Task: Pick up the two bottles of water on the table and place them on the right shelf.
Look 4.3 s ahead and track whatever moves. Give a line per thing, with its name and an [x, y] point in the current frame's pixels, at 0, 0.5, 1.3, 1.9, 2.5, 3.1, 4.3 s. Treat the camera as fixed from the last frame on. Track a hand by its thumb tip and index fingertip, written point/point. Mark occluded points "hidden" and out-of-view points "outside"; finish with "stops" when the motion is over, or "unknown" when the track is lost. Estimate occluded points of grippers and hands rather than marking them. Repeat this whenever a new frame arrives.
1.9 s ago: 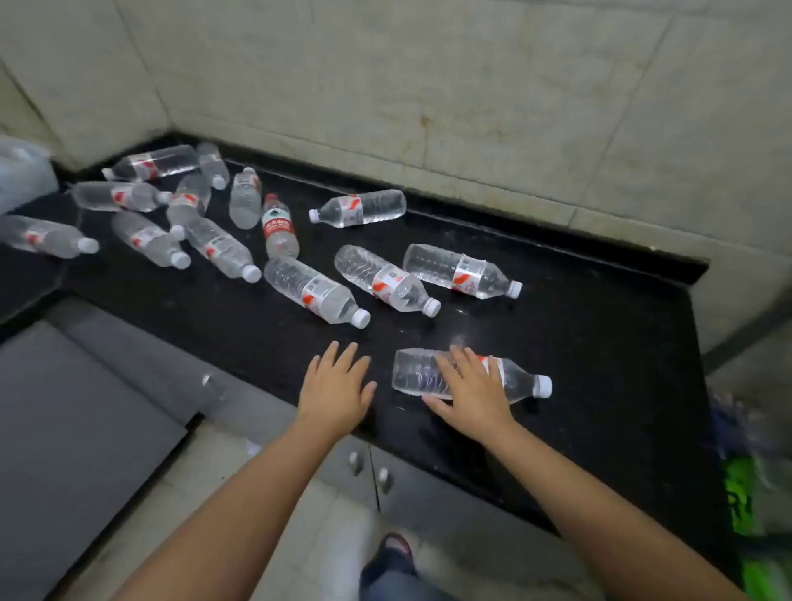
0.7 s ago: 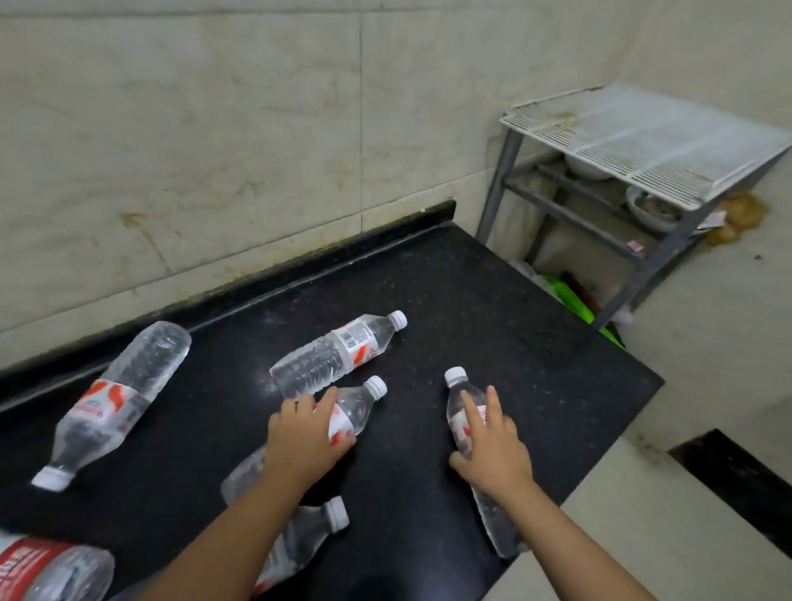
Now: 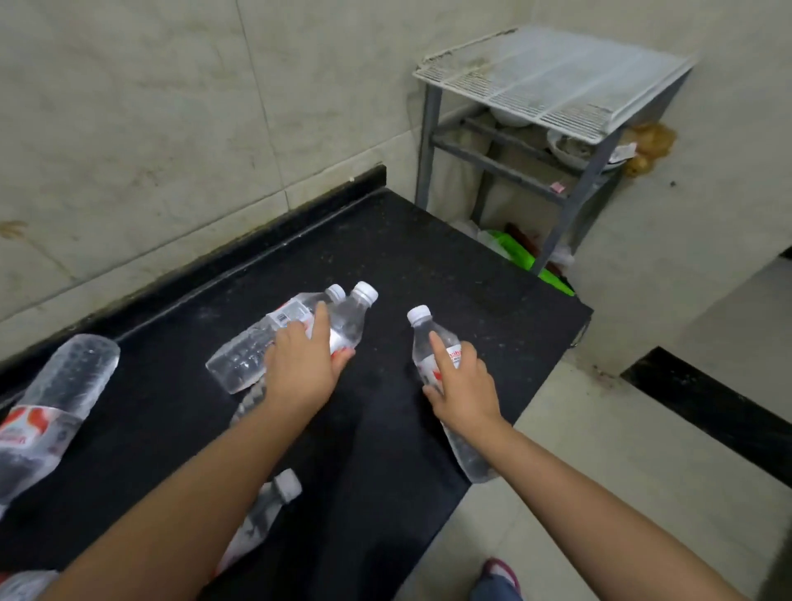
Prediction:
clear water bottle with white cap: [452, 394] [732, 194] outside outside outside outside outside
clear water bottle with white cap: [307, 357] [599, 156] outside outside outside outside outside
left hand: [345, 341]/[314, 296] [632, 130]/[584, 77] outside outside outside outside outside
right hand: [424, 381]/[431, 326] [717, 174]/[748, 111] outside outside outside outside outside

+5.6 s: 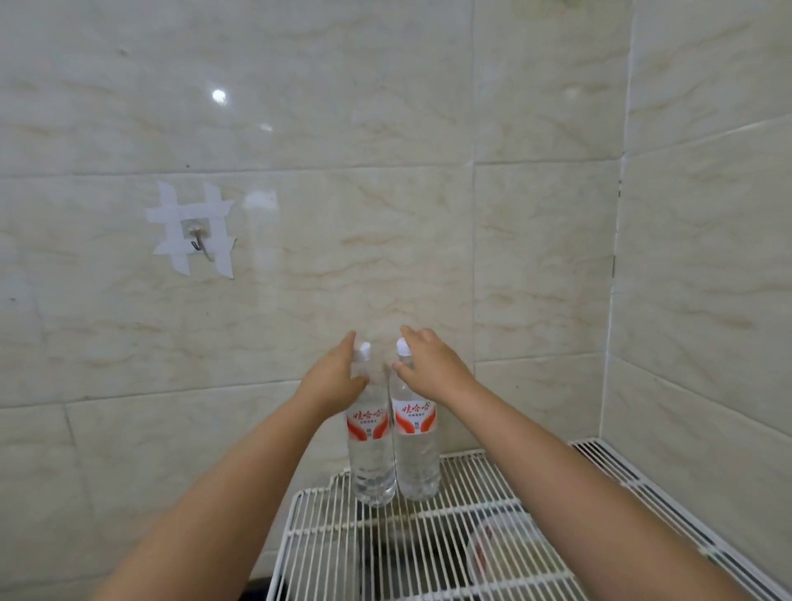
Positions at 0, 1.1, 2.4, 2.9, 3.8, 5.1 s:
clear water bottle with white cap: [415, 424] hidden hidden hidden hidden [407, 403]

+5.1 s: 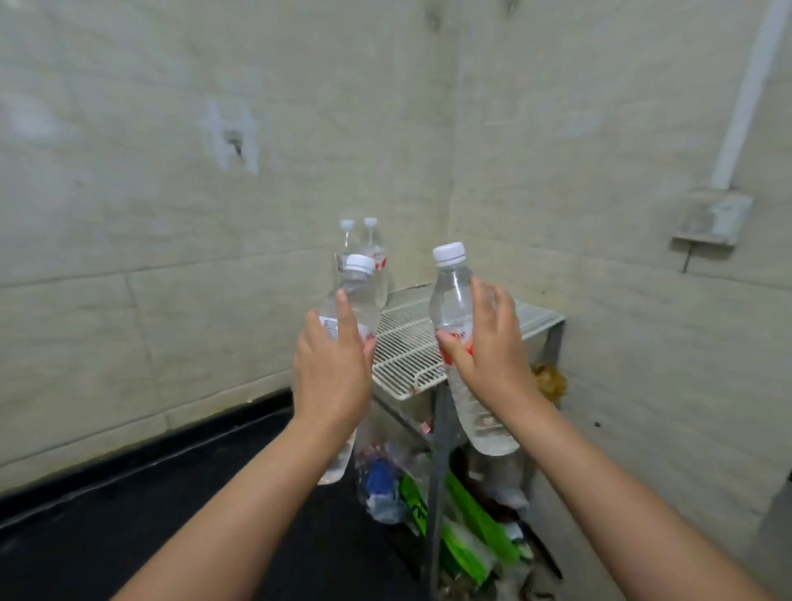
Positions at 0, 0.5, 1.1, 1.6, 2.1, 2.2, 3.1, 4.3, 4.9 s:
clear water bottle with white cap: [471, 351] [465, 234] [451, 265] [449, 261] [454, 262] [454, 261] [465, 259] [421, 251] [418, 251]
clear water bottle with white cap: [343, 368] [379, 234] [406, 266] [408, 267] [413, 267] [414, 268] [413, 269] [399, 257] [405, 253]
left hand: [370, 333]/[334, 282] [404, 251]/[386, 207] [418, 252]/[395, 233] [415, 264]/[401, 245] [414, 242]/[388, 228] [412, 225]/[389, 211] [415, 230]/[406, 221] [398, 225]/[394, 215] [400, 221]/[391, 209]
right hand: [437, 331]/[470, 279] [445, 222]/[464, 196] [437, 256]/[451, 232] [437, 256]/[452, 228] [452, 237]/[460, 224] [450, 220]/[455, 209] [454, 229]/[458, 229] [410, 224]/[410, 224] [407, 226]/[404, 211]

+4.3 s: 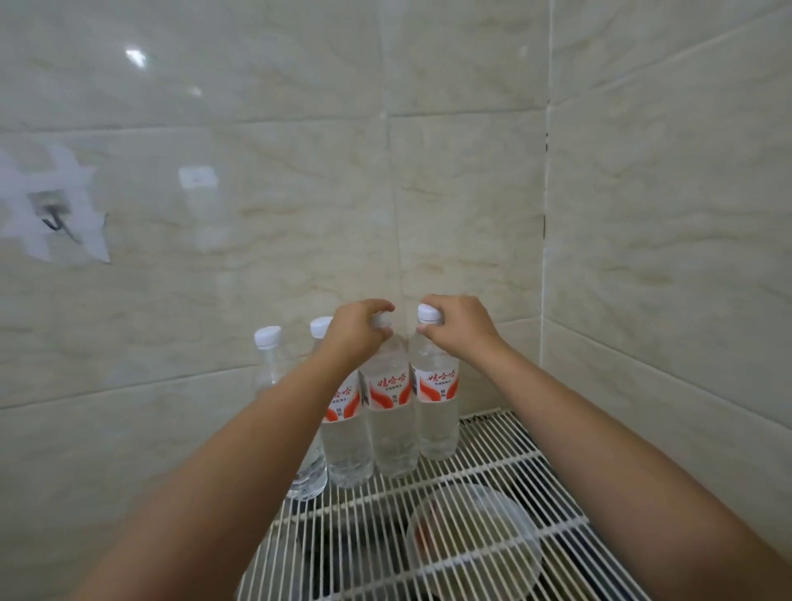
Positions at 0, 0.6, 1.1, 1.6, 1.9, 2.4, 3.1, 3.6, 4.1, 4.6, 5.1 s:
left hand: [389, 326]/[389, 302] [381, 323]/[374, 293] [241, 478]/[238, 446] unknown
right hand: [417, 324]/[423, 319] [414, 325]/[419, 290] [358, 389]/[354, 368] unknown

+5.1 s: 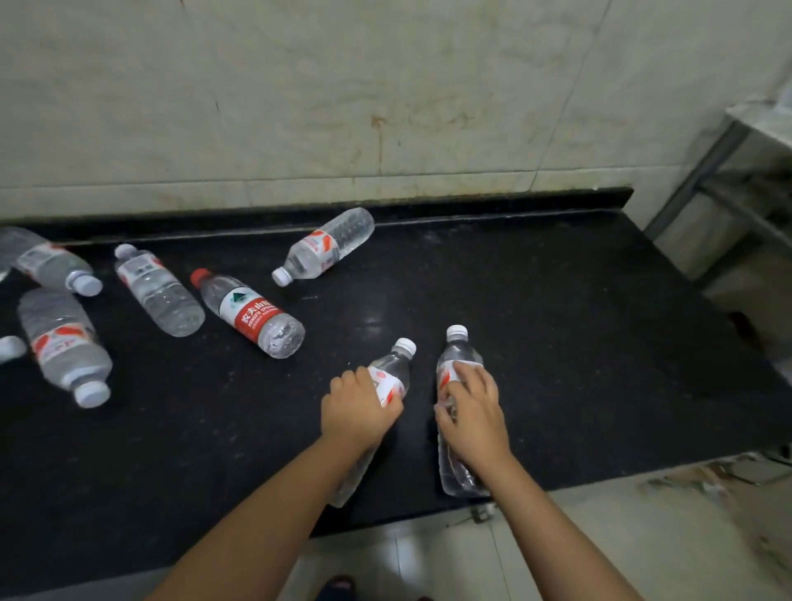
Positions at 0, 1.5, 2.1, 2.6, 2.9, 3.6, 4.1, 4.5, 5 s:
clear water bottle with white cap: [462, 413] outside outside outside outside outside outside outside outside
clear water bottle with white cap: [370, 421] [750, 305] outside outside outside outside outside outside outside
left hand: [396, 387]/[363, 373] outside/[745, 223] outside outside outside outside outside outside outside
right hand: [438, 397]/[442, 387] outside outside outside outside outside outside outside outside

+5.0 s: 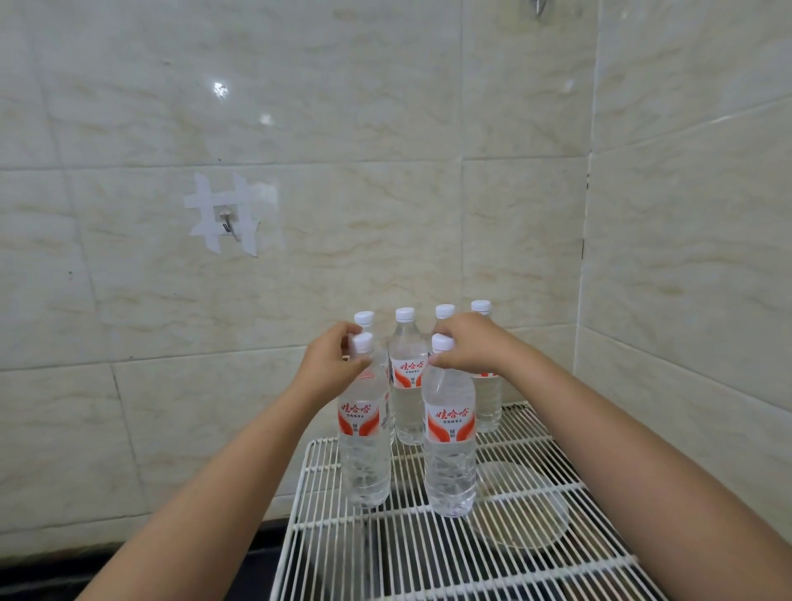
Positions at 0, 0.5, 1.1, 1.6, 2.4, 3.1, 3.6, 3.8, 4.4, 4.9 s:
clear water bottle with white cap: [449, 426] [414, 389] [416, 392] [417, 393] [417, 391] hidden hidden hidden hidden hidden
clear water bottle with white cap: [363, 421] [370, 405] [375, 398] [376, 398] [374, 395] hidden hidden hidden hidden hidden
left hand: [366, 356]/[359, 332] [374, 341]/[363, 315] [380, 339]/[366, 315] [377, 337]/[365, 316] [317, 344]/[316, 320] outside unknown
right hand: [428, 357]/[438, 352] [402, 327]/[415, 330] [399, 332]/[401, 315] [400, 334]/[400, 314] [371, 328]/[381, 295] outside unknown

